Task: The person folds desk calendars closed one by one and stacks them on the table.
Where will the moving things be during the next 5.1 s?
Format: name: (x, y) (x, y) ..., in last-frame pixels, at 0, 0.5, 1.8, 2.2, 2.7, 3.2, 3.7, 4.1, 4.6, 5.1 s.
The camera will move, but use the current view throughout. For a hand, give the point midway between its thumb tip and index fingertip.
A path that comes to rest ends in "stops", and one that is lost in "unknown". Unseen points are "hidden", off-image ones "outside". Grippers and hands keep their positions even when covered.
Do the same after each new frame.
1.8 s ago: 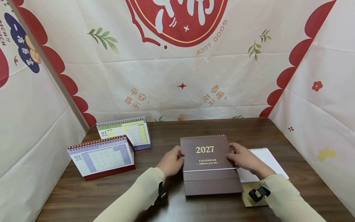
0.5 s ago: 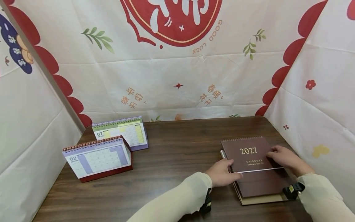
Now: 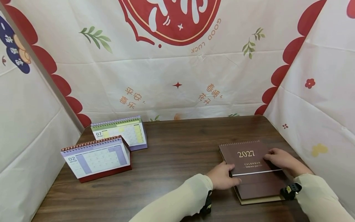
left hand: (244, 172) (245, 176) (213, 161) (190, 149) (149, 131) (99, 130) (65, 147) (75, 161) (80, 162) (81, 161)
right hand: (272, 154) (273, 156) (266, 146) (256, 137) (234, 131) (206, 137) (177, 145) (154, 150) (131, 158) (129, 159)

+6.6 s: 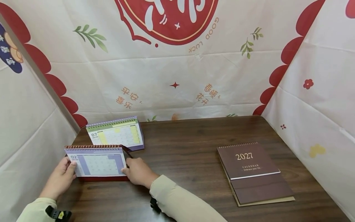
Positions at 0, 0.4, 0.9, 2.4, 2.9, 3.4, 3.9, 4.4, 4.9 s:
red 2027 desk calendar: (97, 163) (100, 165) (104, 167) (107, 166) (105, 169) stops
left hand: (82, 160) (85, 160) (88, 159) (95, 153) (93, 155) stops
right hand: (129, 170) (132, 176) (133, 179) (129, 183) (128, 190) (139, 177) (132, 172) (123, 165) (119, 160)

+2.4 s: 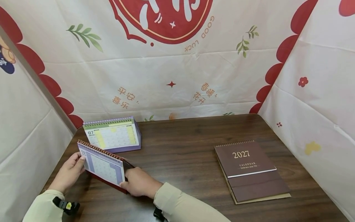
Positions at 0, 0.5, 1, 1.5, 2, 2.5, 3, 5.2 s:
left hand: (91, 154) (90, 156) (89, 158) (89, 157) (89, 158) (89, 157) (88, 157) (20, 132)
right hand: (127, 184) (125, 190) (135, 177) (128, 173) (120, 165) (115, 161) stops

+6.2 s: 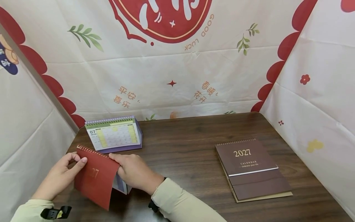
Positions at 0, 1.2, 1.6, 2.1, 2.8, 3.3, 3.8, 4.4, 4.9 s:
left hand: (88, 162) (93, 164) (92, 165) (92, 165) (91, 161) (95, 159) stops
right hand: (117, 159) (120, 160) (117, 160) (121, 161) (123, 163) (123, 163) (123, 163) (126, 162) (132, 170)

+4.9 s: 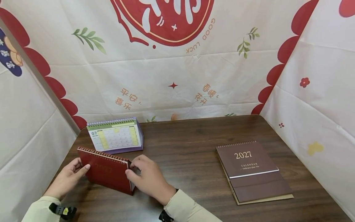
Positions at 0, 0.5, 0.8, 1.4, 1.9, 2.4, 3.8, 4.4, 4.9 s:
red 2027 desk calendar: (106, 171) (107, 171) (108, 170) (125, 158) (151, 152) (170, 148) (173, 145) (169, 147) (166, 146)
left hand: (95, 161) (95, 163) (95, 163) (111, 157) (137, 153) (155, 149) (152, 150) (158, 150) (156, 149)
right hand: (133, 171) (133, 177) (137, 174) (160, 157) (183, 148) (199, 142) (202, 135) (199, 134) (191, 139)

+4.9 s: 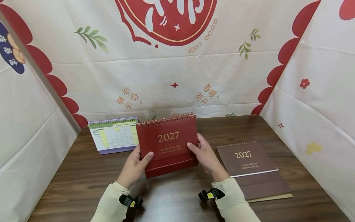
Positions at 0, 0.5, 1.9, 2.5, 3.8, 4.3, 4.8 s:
red 2027 desk calendar: (168, 146) (170, 145) (170, 144) (172, 148) (178, 167) (178, 170) (178, 171)
left hand: (158, 148) (160, 148) (156, 146) (159, 150) (163, 163) (164, 167) (164, 169)
right hand: (193, 139) (194, 139) (193, 138) (196, 143) (198, 161) (200, 165) (201, 168)

